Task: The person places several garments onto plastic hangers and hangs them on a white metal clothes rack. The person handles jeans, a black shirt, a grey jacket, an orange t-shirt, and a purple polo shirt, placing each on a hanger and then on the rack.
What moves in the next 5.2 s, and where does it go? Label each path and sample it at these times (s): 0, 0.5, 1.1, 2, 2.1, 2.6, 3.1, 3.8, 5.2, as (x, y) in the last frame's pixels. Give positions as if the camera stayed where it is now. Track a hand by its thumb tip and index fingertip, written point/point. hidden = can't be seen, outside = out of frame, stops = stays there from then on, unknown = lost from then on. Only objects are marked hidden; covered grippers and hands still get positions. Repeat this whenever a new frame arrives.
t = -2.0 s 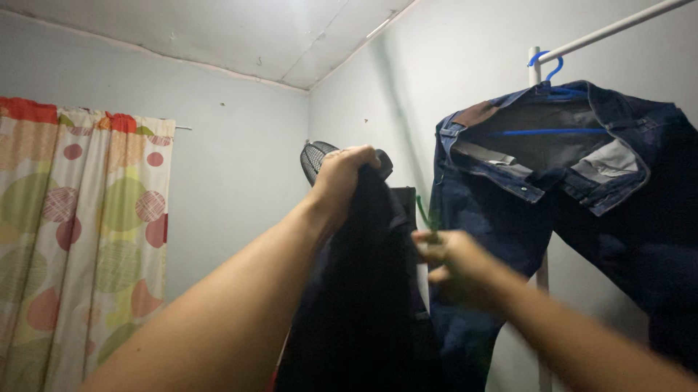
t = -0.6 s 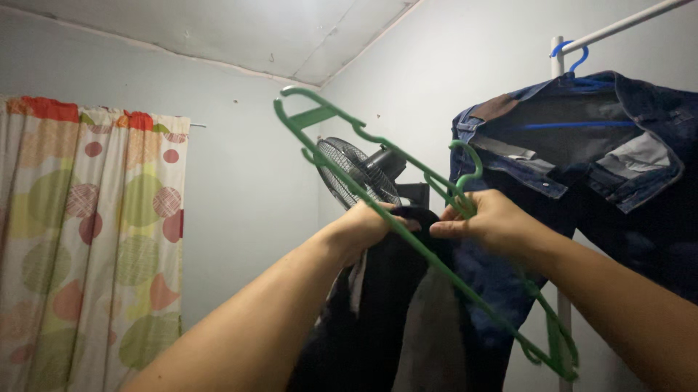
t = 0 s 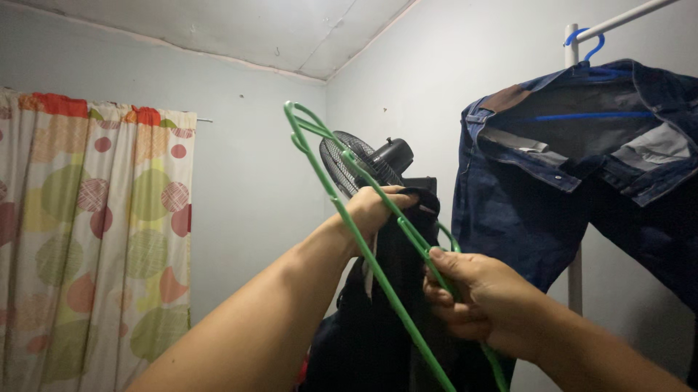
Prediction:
green plastic hanger: (404, 250) (414, 252) (393, 289) (435, 194) (425, 196) (465, 217) (429, 201) (362, 200) (595, 93)
dark navy trousers: (376, 310) (372, 312) (388, 311) (437, 292) (432, 292) (389, 304) (342, 304) (348, 295) (569, 224)
left hand: (412, 199)/(420, 200) (411, 201)/(417, 203) (420, 208)/(428, 205) (421, 302)/(388, 270) (395, 281)/(383, 267) (289, 216)/(294, 221) (364, 191)/(363, 188) (295, 163)/(290, 161) (504, 97)/(472, 89)
right hand: (438, 248)/(437, 284) (443, 241)/(442, 274) (423, 258)/(418, 275) (443, 166)/(445, 173) (439, 167)/(441, 176) (467, 188)/(477, 192) (418, 216)/(428, 192) (514, 191)/(501, 181) outside/(654, 55)

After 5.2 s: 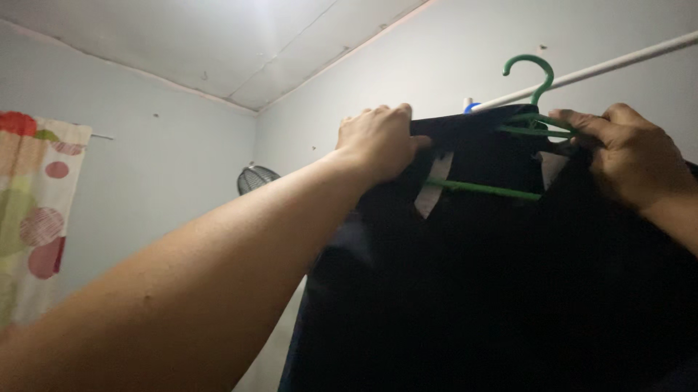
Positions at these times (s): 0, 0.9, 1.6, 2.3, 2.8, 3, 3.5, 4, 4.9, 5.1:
green plastic hanger: (513, 147) (511, 90) (466, 128) (493, 130) hidden hidden hidden hidden hidden hidden
dark navy trousers: (491, 272) (498, 211) (442, 238) (437, 261) (437, 261) (437, 261) hidden hidden hidden hidden
left hand: (430, 142)/(402, 130) (414, 79)/(388, 69) (379, 117)/(355, 100) (365, 160)/(337, 140) (209, 235)/(193, 187) (44, 283)/(41, 214) unknown
right hand: (598, 140)/(562, 117) (564, 91)/(548, 79) (492, 132)/(496, 117) (420, 168)/(436, 138) (292, 246)/(306, 189) (207, 282)/(227, 210) outside unknown

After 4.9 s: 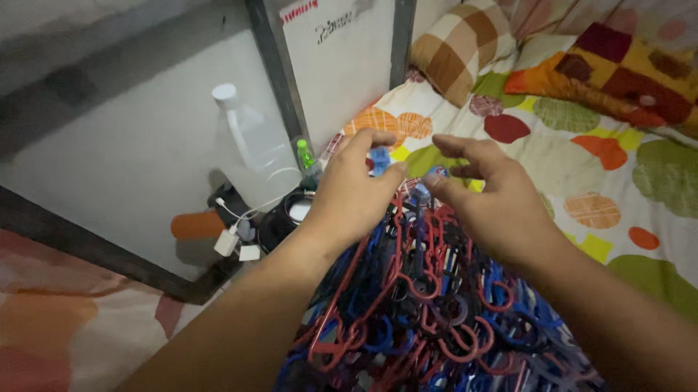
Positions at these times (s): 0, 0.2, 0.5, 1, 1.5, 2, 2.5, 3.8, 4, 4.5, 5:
red plastic hanger: (371, 283) (371, 283) (371, 283) (380, 267) (385, 255) (389, 259) (431, 230) outside outside outside outside
left hand: (403, 166)/(390, 140) (391, 190)/(379, 170) (386, 222)/(373, 203) (373, 281)/(365, 257) (376, 261)/(362, 250) (377, 266)/(376, 268) (380, 228)/(377, 222) outside outside outside outside
right hand: (427, 182)/(437, 139) (421, 196)/(429, 161) (409, 218)/(416, 185) (405, 246)/(413, 219) (404, 272)/(404, 285) (389, 270)/(386, 281) (451, 248)/(436, 258) outside outside outside outside

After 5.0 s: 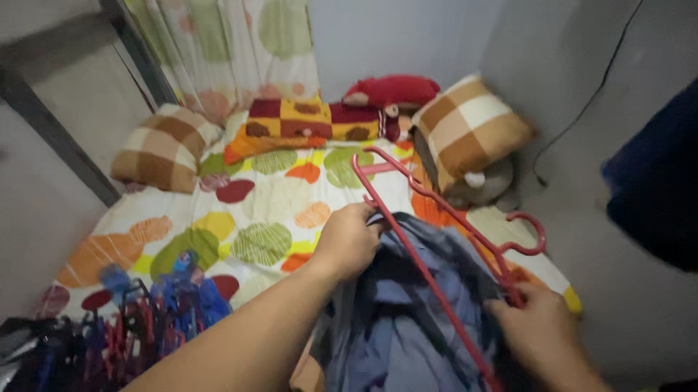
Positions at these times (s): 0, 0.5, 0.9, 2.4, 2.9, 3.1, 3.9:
red plastic hanger: (469, 261) (572, 72) outside hidden hidden hidden hidden
grey trousers: (409, 310) (489, 175) outside hidden hidden hidden hidden
left hand: (385, 225)/(387, 217) (427, 89)/(417, 66) outside unknown
right hand: (489, 305)/(502, 299) (598, 100)/(599, 114) outside unknown

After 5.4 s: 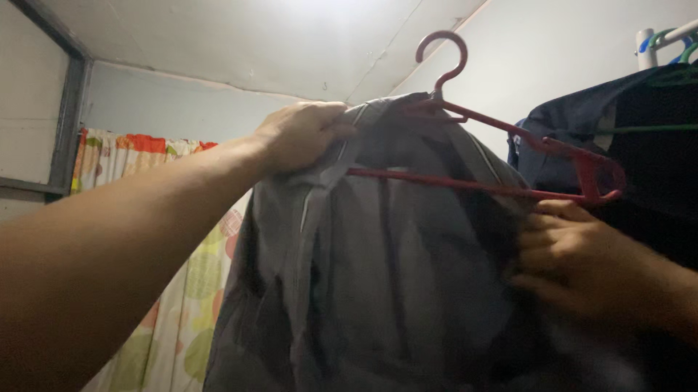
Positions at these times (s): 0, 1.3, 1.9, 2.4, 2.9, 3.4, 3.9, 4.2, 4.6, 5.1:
red plastic hanger: (447, 142) (489, 144) (670, 90) outside (632, 59) (674, 66) (640, 50) (629, 48) (610, 55) (634, 7)
grey trousers: (382, 267) (467, 259) (617, 222) (661, 196) (597, 189) (589, 195) (576, 183) (580, 184) (570, 199) (566, 202)
left hand: (354, 128)/(350, 124) (412, 127)/(406, 120) (517, 123)/(478, 155) (561, 68)/(506, 108) (475, 100)/(443, 117) (494, 88)/(471, 100) (456, 111)/(436, 112) (444, 125)/(427, 124) (432, 132)/(419, 118) (456, 157)/(431, 125)
right hand: (519, 295)/(516, 280) (533, 146)/(546, 97) outside outside outside/(684, 19) outside outside/(695, 17) (679, 46)/outside (595, 87)/(629, 31) (567, 128)/(595, 68)

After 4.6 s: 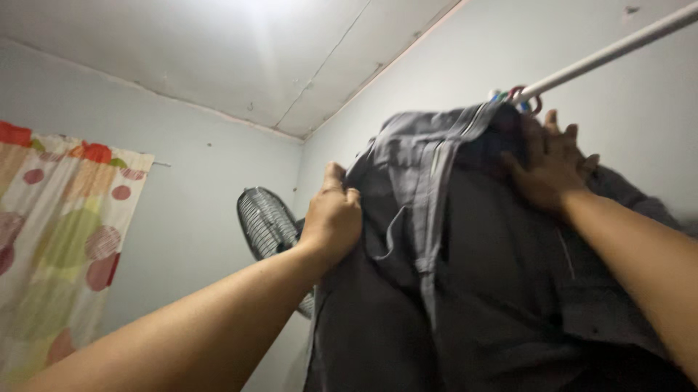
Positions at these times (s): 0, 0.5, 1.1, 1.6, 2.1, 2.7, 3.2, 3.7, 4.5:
red plastic hanger: (513, 131) (522, 98) hidden hidden hidden hidden hidden hidden hidden
left hand: (351, 186)/(342, 170) (364, 219)/(345, 182) (274, 317)/(275, 249) outside outside outside outside outside outside
right hand: (502, 157)/(527, 113) (473, 196)/(495, 144) (344, 295)/(353, 229) outside/(180, 359) outside outside outside outside outside

